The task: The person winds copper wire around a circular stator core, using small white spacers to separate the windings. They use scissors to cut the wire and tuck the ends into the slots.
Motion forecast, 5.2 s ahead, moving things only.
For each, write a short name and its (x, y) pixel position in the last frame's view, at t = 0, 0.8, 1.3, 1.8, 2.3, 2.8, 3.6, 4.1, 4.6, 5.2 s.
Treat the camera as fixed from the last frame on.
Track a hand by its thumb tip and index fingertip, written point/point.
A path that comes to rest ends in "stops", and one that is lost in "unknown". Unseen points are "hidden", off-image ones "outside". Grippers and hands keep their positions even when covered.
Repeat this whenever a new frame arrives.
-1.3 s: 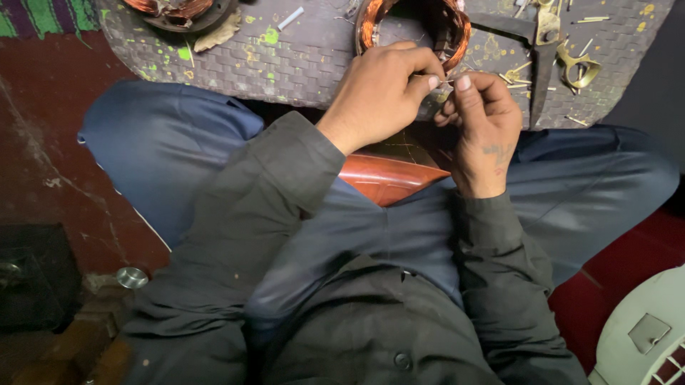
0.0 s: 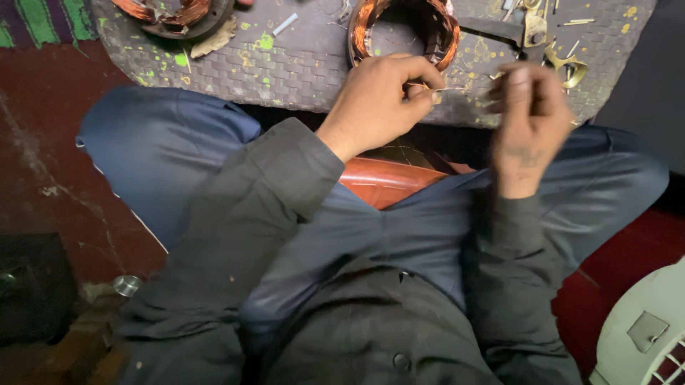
brass-handled scissors: (533, 36) (530, 37) (681, 252) (435, 230) (423, 217) (410, 206) (427, 180) (427, 182) (432, 185) (545, 56)
left hand: (428, 97)/(435, 85) (450, 165)/(465, 150) (499, 265)/(510, 223) (440, 182)/(467, 157) (432, 151)/(460, 162) (449, 151)/(451, 158) (454, 137)/(465, 122) (452, 136)/(467, 126) (455, 140)/(469, 127) (375, 39)/(372, 22)
right hand: (516, 73)/(508, 73) (527, 63)/(551, 17) (655, 211)/(683, 210) (459, 253)/(460, 237) (436, 248)/(454, 238) (407, 277)/(422, 220) (397, 212)/(411, 191) (396, 212)/(404, 194) (406, 210)/(417, 189) (515, 78)/(559, 57)

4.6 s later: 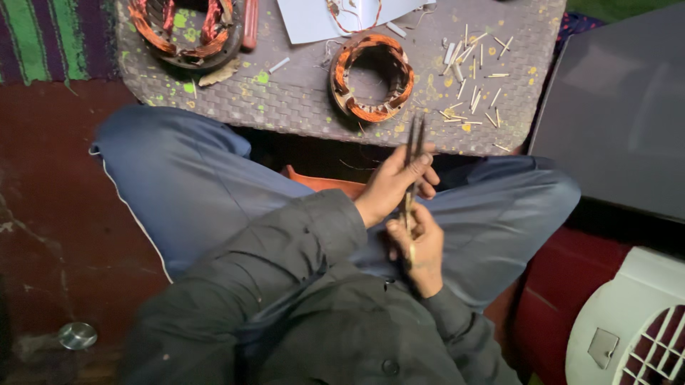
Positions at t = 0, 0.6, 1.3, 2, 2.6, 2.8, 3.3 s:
brass-handled scissors: (410, 195) (481, 99) (476, 89) stops
left hand: (424, 160)/(433, 151) (367, 77)/(365, 66) (354, 107)/(358, 103) (371, 118)/(373, 114) (363, 113)/(361, 107) (364, 111)/(365, 102) (354, 112)/(365, 109)
right hand: (388, 221)/(395, 205) (462, 116)/(491, 101) (422, 121)/(430, 98) (385, 122)/(387, 111) (384, 122)/(380, 109) stops

